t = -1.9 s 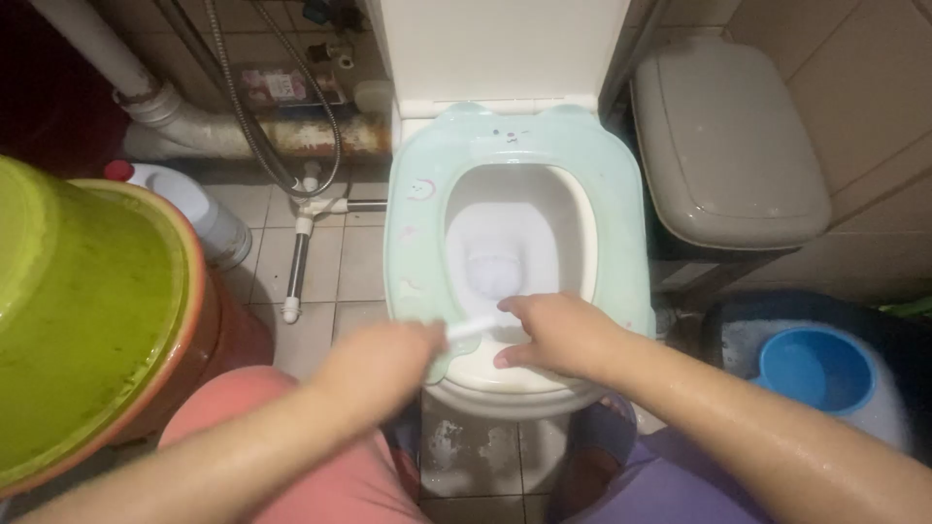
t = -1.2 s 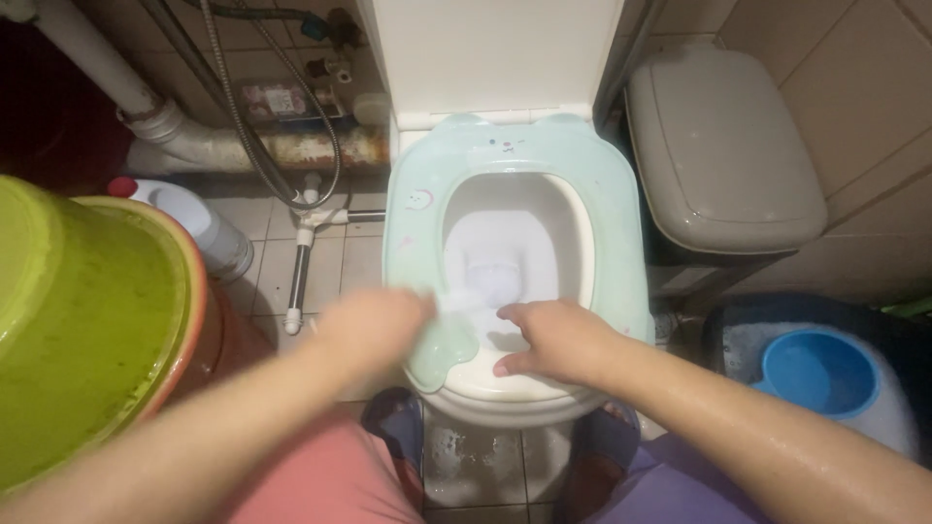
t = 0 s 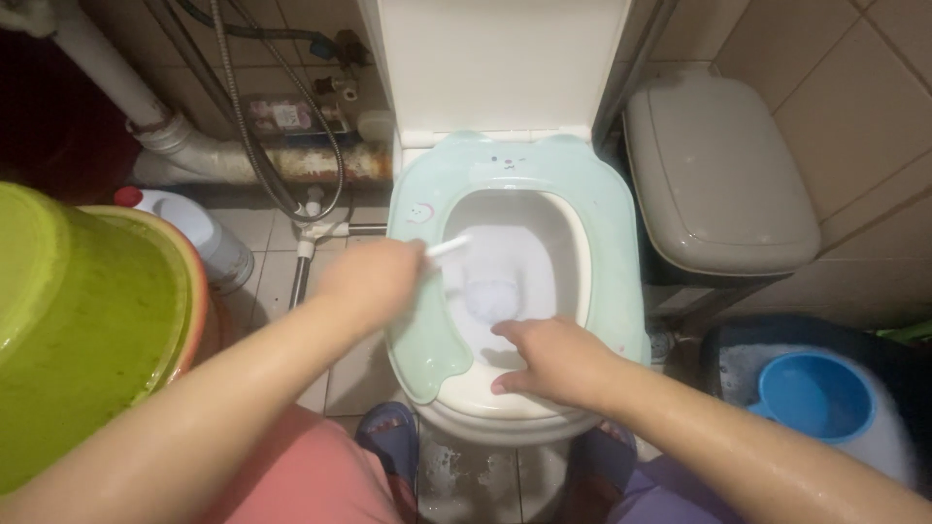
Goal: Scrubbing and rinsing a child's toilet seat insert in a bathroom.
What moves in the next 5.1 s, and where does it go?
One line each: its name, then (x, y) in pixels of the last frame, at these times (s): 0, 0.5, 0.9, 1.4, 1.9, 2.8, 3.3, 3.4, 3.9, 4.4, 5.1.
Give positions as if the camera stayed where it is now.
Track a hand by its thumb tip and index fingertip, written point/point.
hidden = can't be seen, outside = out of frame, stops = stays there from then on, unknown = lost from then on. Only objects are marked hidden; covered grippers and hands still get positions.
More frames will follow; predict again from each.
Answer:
white scrub brush: (435, 250) (454, 215) (461, 270) (465, 261) (462, 245) (446, 266) (431, 312) (430, 348) (435, 393) (459, 353) (483, 365)
left hand: (425, 273)/(412, 272) (463, 228)/(459, 221) (408, 281)/(397, 228) (408, 284)/(401, 233) (411, 286)/(402, 235) (402, 276)/(405, 238) (412, 284)/(402, 231) stops
right hand: (499, 389)/(496, 329) (465, 287)/(457, 258) (474, 292)/(466, 294) (484, 292)/(482, 287) (474, 265)/(485, 272) (462, 275)/(485, 275) (452, 317)/(475, 310) (453, 355)/(473, 346) (462, 393)/(480, 381) (484, 353)/(495, 340) (512, 358)/(516, 348)

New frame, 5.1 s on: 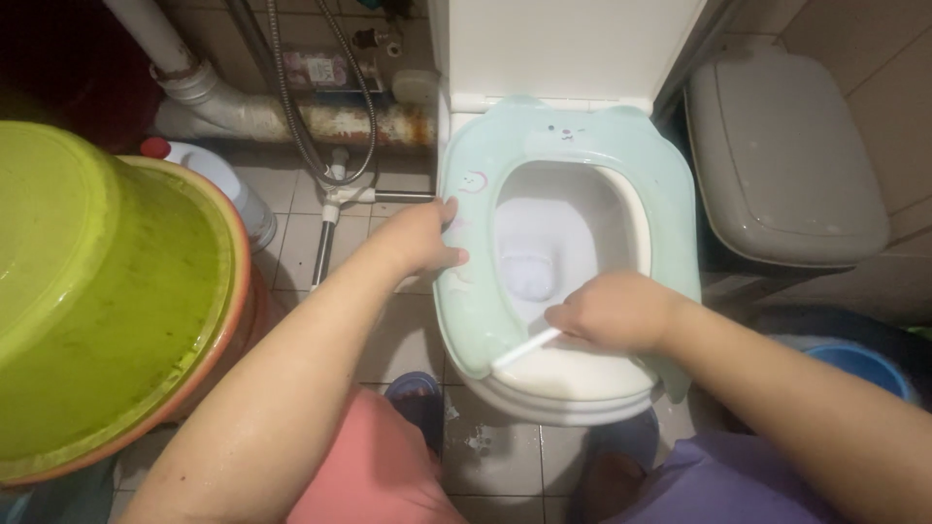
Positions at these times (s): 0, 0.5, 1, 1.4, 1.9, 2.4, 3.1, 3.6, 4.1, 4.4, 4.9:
white scrub brush: (533, 344) (482, 332) (452, 281) (446, 314) (475, 261) (493, 234) (491, 280) (490, 285) (489, 251) (490, 287) (720, 237)
left hand: (460, 261)/(451, 202) (460, 264)/(450, 205) (460, 266)/(448, 201) (461, 265)/(448, 200) (459, 262)/(447, 200) (445, 246)/(449, 203) (440, 296)/(450, 199) (440, 298)/(449, 198) (443, 295)/(448, 195) (440, 297)/(448, 197) (602, 275)/(601, 239)
right hand: (565, 338)/(567, 327) (500, 334)/(536, 324) (480, 292)/(504, 287) (494, 319)/(499, 318) (505, 276)/(519, 268) (511, 244)/(534, 250) (513, 284)/(535, 288) (511, 290)/(532, 291) (505, 273)/(528, 277) (512, 290)/(536, 298) (749, 286)/(720, 272)

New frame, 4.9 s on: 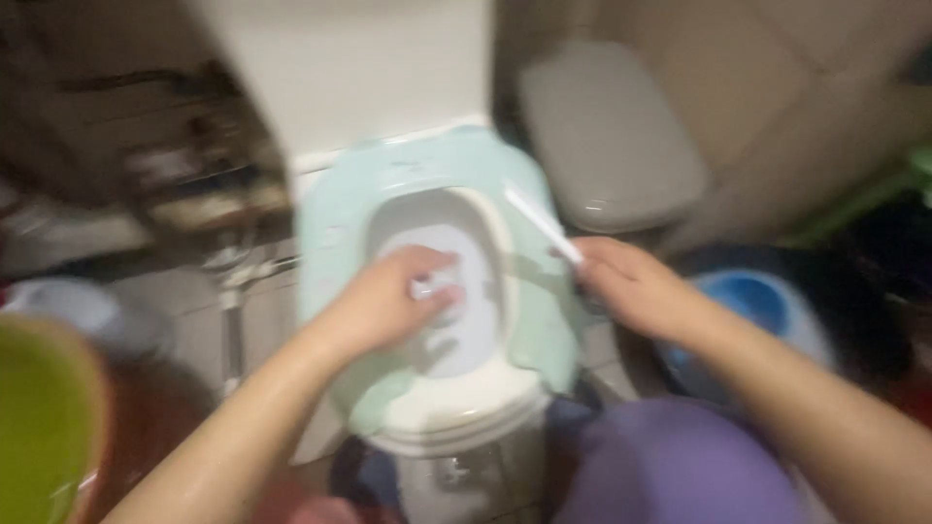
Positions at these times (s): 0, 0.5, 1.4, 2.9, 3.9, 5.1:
white scrub brush: (550, 230) (682, 287) (674, 301) (479, 273) (469, 261) (650, 293)
light blue water dipper: (740, 307) (740, 307) (723, 320) (616, 259) (609, 174) (775, 307)
left hand: (456, 297)/(454, 261) (695, 291)/(682, 297) (674, 317)/(648, 331) (459, 291)/(448, 295) (453, 274)/(443, 277) (639, 305)/(642, 311)
right hand: (584, 267)/(565, 260) (695, 329)/(692, 312) (691, 340)/(690, 340) (677, 331)/(691, 312) (661, 231)/(679, 206) (799, 366)/(790, 347)

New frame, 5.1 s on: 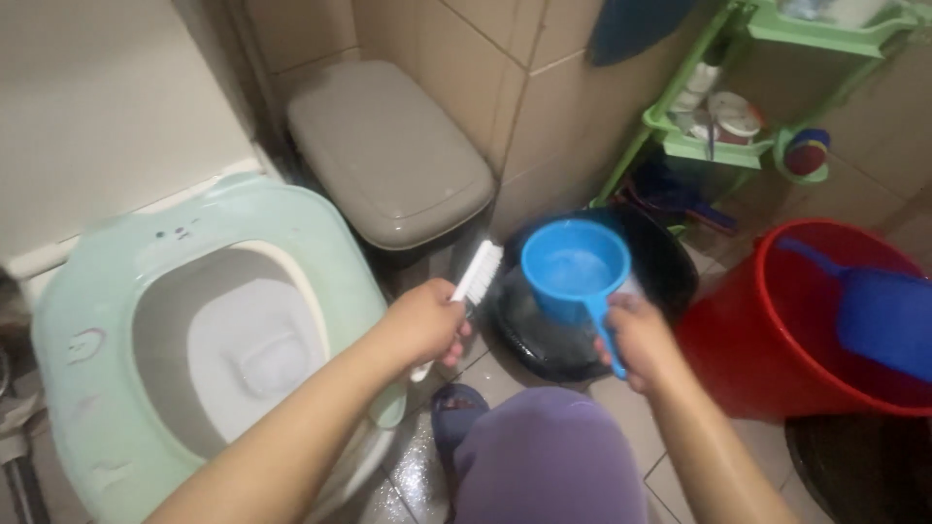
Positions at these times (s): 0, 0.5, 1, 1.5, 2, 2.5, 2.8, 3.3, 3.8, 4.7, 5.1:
white scrub brush: (466, 294) (481, 295) (383, 223) (353, 244) (340, 247) (291, 216) (305, 217) (296, 251) (303, 290) (305, 227) (221, 219)
mint green child's toilet seat insert: (211, 349) (211, 349) (211, 349) (242, 350) (225, 366) (234, 352) (230, 352) (233, 352) (232, 357) (219, 353) (219, 353)
light blue water dipper: (577, 271) (551, 320) (480, 282) stops
left hand: (458, 309)/(466, 312) (481, 303)/(486, 301) (405, 252)/(394, 250) (138, 346)/(82, 323) (131, 365)/(57, 330) (196, 291)/(178, 247) (200, 289)/(174, 248) (193, 293)/(176, 249) (193, 293)/(177, 248) (230, 283)/(230, 276) (230, 251)/(250, 259)
right hand: (607, 315)/(599, 300) (563, 337)/(559, 317) (410, 280)/(392, 251) (348, 278)/(363, 273) (333, 289)/(354, 273) (330, 233)/(318, 218) (347, 237)/(330, 223) (330, 257)/(328, 248) (332, 287)/(344, 287) (310, 257)/(290, 239) (297, 340)/(278, 299)

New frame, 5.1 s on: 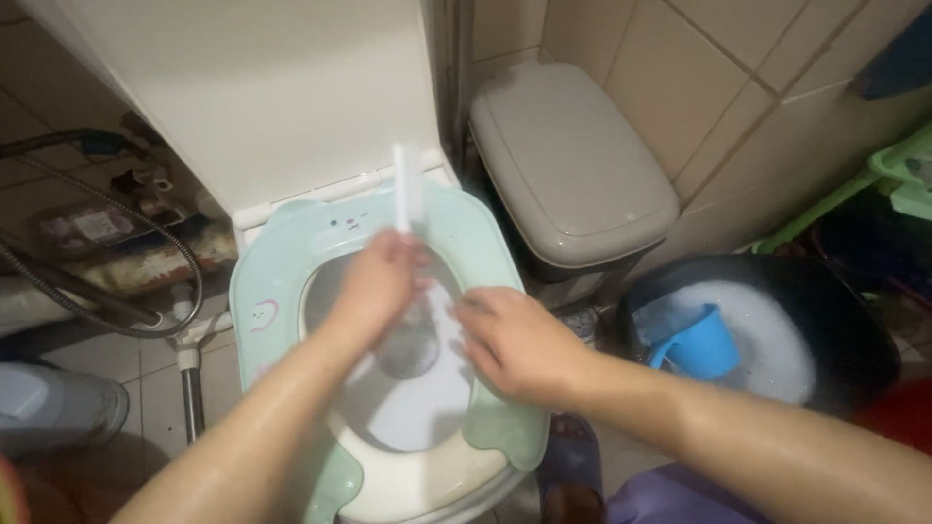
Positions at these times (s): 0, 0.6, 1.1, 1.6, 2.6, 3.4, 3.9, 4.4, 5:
white scrub brush: (405, 207) (421, 228) (460, 282) (418, 240) (461, 281) (471, 224) (458, 227) (464, 266) (433, 266)
left hand: (407, 239)/(419, 249) (406, 254)/(399, 260) (438, 308)/(429, 307) (401, 270)/(397, 270) (431, 306)/(430, 302) (446, 239)/(442, 241) (432, 248)/(432, 249) (430, 293)/(435, 288) (419, 299)/(414, 301)
right hand: (465, 344)/(451, 299) (509, 410)/(475, 339) (512, 406)/(471, 336) (508, 411)/(469, 339) (505, 413)/(490, 326) (511, 415)/(500, 338) stops

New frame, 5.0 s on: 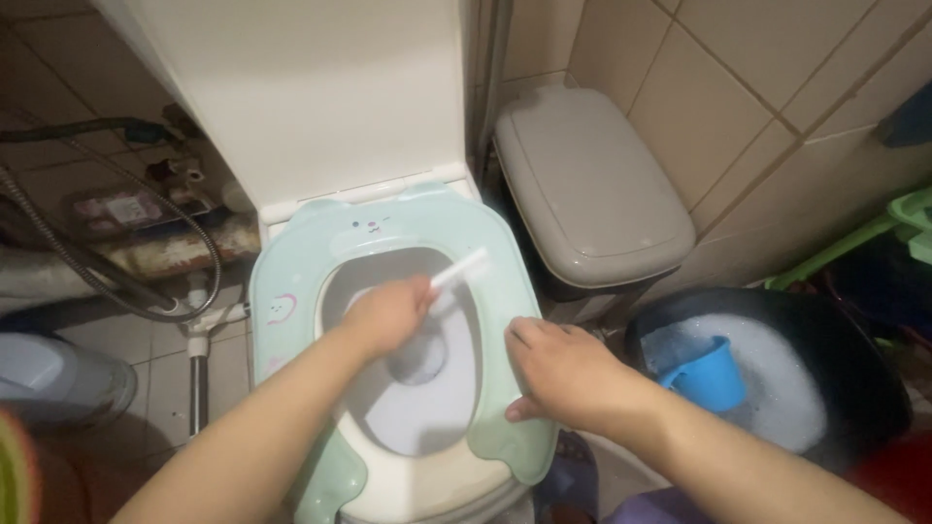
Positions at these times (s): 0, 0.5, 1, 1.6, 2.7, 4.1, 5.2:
white scrub brush: (450, 274) (449, 268) (479, 314) (454, 302) (472, 319) (442, 292) (472, 276)
left hand: (434, 305)/(428, 307) (426, 284)/(416, 290) (450, 326)/(447, 327) (438, 327)/(424, 337) (454, 340)/(442, 348) (419, 310)/(417, 316) (440, 295)/(435, 296)
right hand: (516, 426)/(510, 347) (514, 422)/(512, 347) (516, 423)/(512, 343) (536, 378)/(524, 326) (536, 378)/(532, 335) (534, 372)/(540, 350) (536, 374)/(538, 347)

